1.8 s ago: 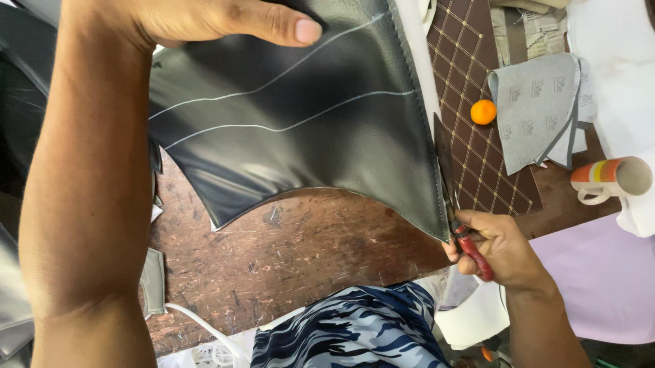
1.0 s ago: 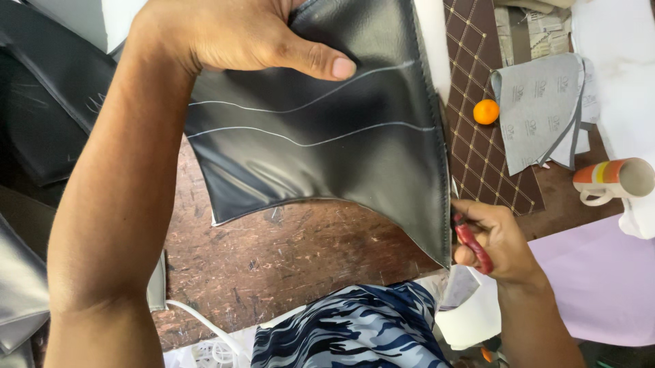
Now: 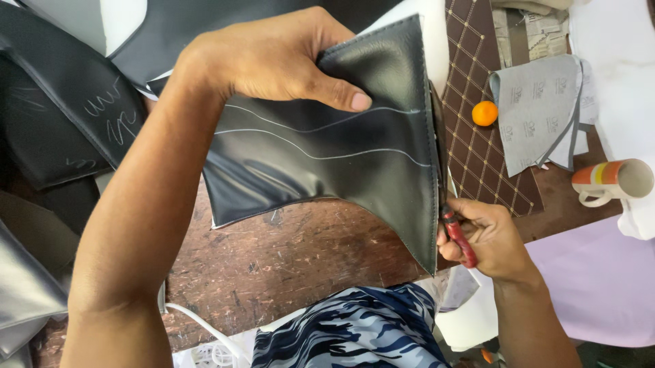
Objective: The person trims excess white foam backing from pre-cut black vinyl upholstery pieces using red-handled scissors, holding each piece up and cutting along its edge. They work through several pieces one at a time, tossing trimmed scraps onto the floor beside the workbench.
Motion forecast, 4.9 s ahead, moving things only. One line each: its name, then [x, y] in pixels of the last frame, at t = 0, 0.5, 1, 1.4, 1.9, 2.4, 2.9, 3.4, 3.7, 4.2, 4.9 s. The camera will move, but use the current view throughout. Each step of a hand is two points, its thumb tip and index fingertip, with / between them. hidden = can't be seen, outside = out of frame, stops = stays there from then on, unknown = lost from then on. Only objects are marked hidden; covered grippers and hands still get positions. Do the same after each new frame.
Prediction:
red-handled scissors: [447, 210] [448, 197] [452, 175] [446, 174] [426, 153] [478, 190] [465, 149] [459, 148] [453, 149] [364, 227] [373, 228]
black vinyl panel with two chalk lines: [317, 138] [324, 148] [324, 157] [325, 157] [297, 126] [326, 125] [322, 120] [321, 125] [289, 36] [266, 88] [276, 112]
left hand: [365, 111]/[366, 99] [376, 127]/[385, 110] [384, 145]/[392, 121] [390, 144]/[399, 118] [365, 180]/[352, 159] [332, 174]/[356, 170] [244, 173]/[230, 146] [250, 168]/[238, 137] [180, 27]/outside [209, 128]/[187, 124] [337, 159]/[339, 161]
right hand: [440, 244]/[432, 213] [436, 241]/[432, 207] [442, 222]/[431, 184] [432, 223]/[429, 181] [410, 201]/[418, 165] [453, 255]/[458, 227] [447, 203]/[441, 169] [455, 188]/[436, 164] [452, 196]/[426, 164] [370, 259]/[354, 243] [377, 259]/[364, 247]

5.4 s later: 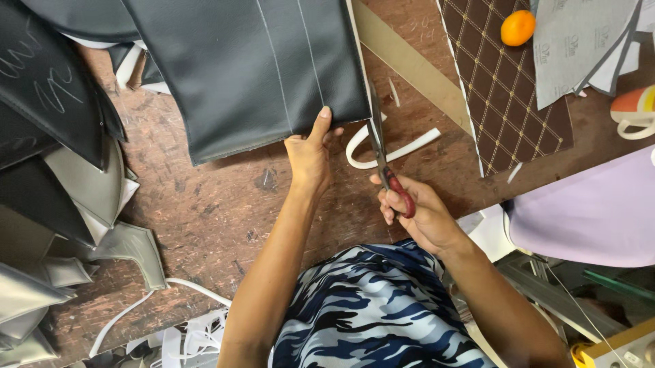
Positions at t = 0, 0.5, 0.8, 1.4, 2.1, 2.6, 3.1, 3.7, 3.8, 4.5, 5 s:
red-handled scissors: [383, 166] [379, 164] [375, 164] [368, 157] [372, 161] [368, 155] [365, 155] [360, 145] [359, 139] [356, 134] [359, 113]
black vinyl panel with two chalk lines: [261, 56] [258, 58] [253, 56] [255, 60] [259, 72] [256, 82] [257, 92] [260, 100] [259, 104] [262, 111] [263, 115]
left hand: [325, 111]/[326, 109] [321, 111]/[324, 109] [322, 116]/[323, 112] [322, 129]/[322, 125] [326, 163]/[326, 159] [326, 186]/[326, 178] [323, 207]/[326, 201] [317, 228]/[319, 221] [315, 232]/[318, 227] [307, 251]/[309, 243] [305, 257]/[307, 251]
right hand: [390, 198]/[373, 182] [395, 200]/[371, 186] [388, 201]/[368, 187] [382, 191]/[359, 179] [377, 168]/[368, 174] [371, 162]/[358, 164] [366, 162]/[362, 168] [362, 151]/[344, 149] [358, 147]/[342, 145] [356, 136]/[345, 145] [364, 113]/[337, 106]

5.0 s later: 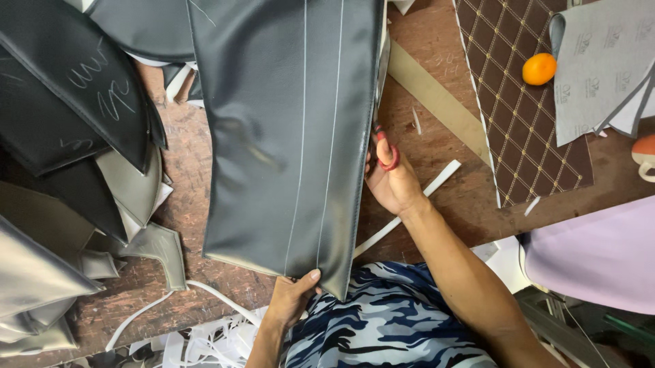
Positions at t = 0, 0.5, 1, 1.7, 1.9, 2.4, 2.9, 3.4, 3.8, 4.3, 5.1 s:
red-handled scissors: [382, 138] [379, 138] [384, 111] [390, 104] [396, 95] [400, 116] [379, 175] [342, 208] [328, 223] [337, 229] [335, 224]
black vinyl panel with two chalk lines: [289, 133] [289, 133] [287, 132] [289, 139] [289, 149] [147, 194] [102, 197] [131, 221] [155, 226] [176, 229] [180, 230]
left hand: [317, 272]/[319, 266] [313, 279]/[316, 273] [307, 289]/[309, 281] [303, 291]/[305, 279] [300, 294]/[302, 285] [33, 302]/[17, 298] [215, 248]/[219, 235] [249, 223]/[266, 203] [262, 222]/[269, 212] [290, 231]/[294, 224] [296, 243]/[298, 234]
right hand: [387, 138]/[361, 130] [382, 137]/[369, 145] [386, 117]/[365, 109] [389, 105]/[386, 119] [394, 98]/[388, 111] [397, 141]/[387, 134] [382, 204]/[369, 192] [354, 241]/[341, 233] [347, 236]/[322, 246] [340, 239]/[341, 249] [336, 231]/[330, 237]

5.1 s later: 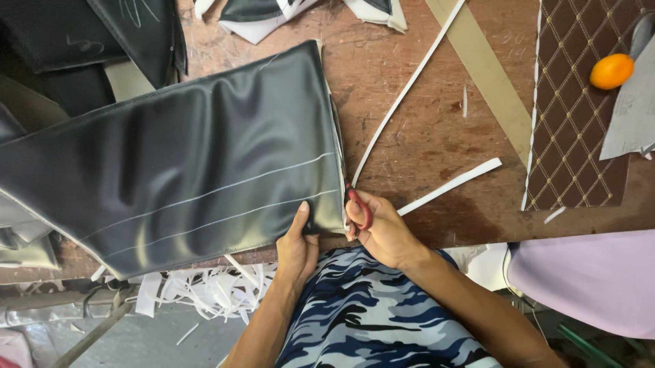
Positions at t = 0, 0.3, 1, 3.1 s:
red-handled scissors: [352, 194] [352, 181] [349, 175] [486, 114]
black vinyl panel with two chalk lines: [184, 169] [185, 171] [187, 181] outside
left hand: [303, 207]/[305, 197] [304, 216]/[309, 205] [300, 232]/[299, 219] outside
right hand: [352, 202]/[343, 207] [354, 188]/[350, 198] [343, 186]/[347, 195] [476, 133]/[467, 127]

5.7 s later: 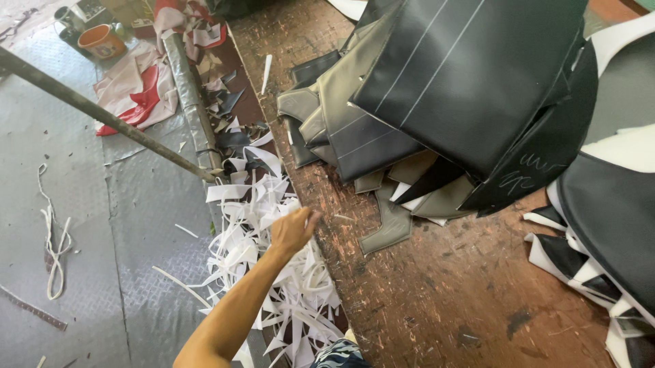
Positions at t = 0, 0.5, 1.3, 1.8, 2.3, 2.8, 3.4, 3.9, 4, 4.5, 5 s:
red-handled scissors: hidden outside outside [613, 331] [591, 326] [637, 366] outside outside outside outside outside
small curved vinyl piece with foam backing: hidden outside outside [560, 278] [553, 285] [588, 299] [607, 261] [631, 257] [631, 257] [619, 235] [624, 237]
left hand: [320, 211]/[311, 213] [545, 181]/[532, 183] outside [502, 347]/[502, 308] [537, 286]/[523, 253] [580, 307]/[587, 294] [569, 209]/[577, 188] [561, 228]/[568, 215] [557, 230]/[560, 212] [559, 227]/[557, 202] [555, 227]/[559, 202]

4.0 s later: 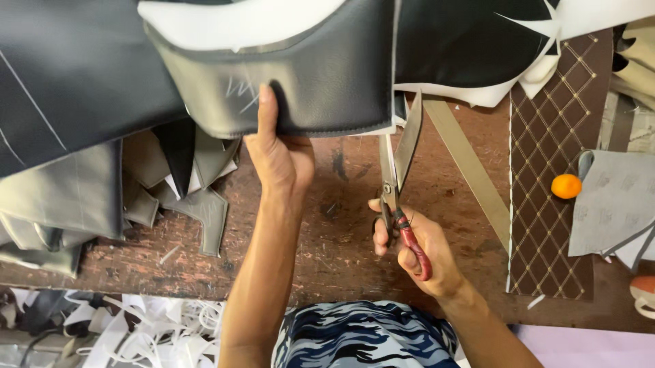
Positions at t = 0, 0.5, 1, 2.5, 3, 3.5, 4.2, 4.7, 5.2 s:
red-handled scissors: [392, 192] [390, 196] [389, 202] [385, 199] [382, 199] [382, 201] [392, 195] [394, 193] [417, 198]
small curved vinyl piece with foam backing: [281, 72] [241, 70] [244, 68] [274, 78] [251, 76] [263, 78] [295, 102] [299, 105] [317, 123]
left hand: [264, 95]/[261, 78] [255, 93]/[240, 76] [253, 96]/[242, 75] [260, 103]/[254, 88] [258, 102]/[246, 84] [265, 107]/[253, 88] [289, 128]/[277, 111] [294, 131]/[281, 113] [312, 148]/[300, 131]
right hand: [410, 260]/[374, 207] [405, 263]/[376, 214] [420, 273]/[373, 230] [380, 256]/[375, 212] [379, 259]/[369, 216] [393, 265]/[367, 224] [413, 258]/[373, 214] [403, 253]/[374, 215] [425, 233]/[387, 205]

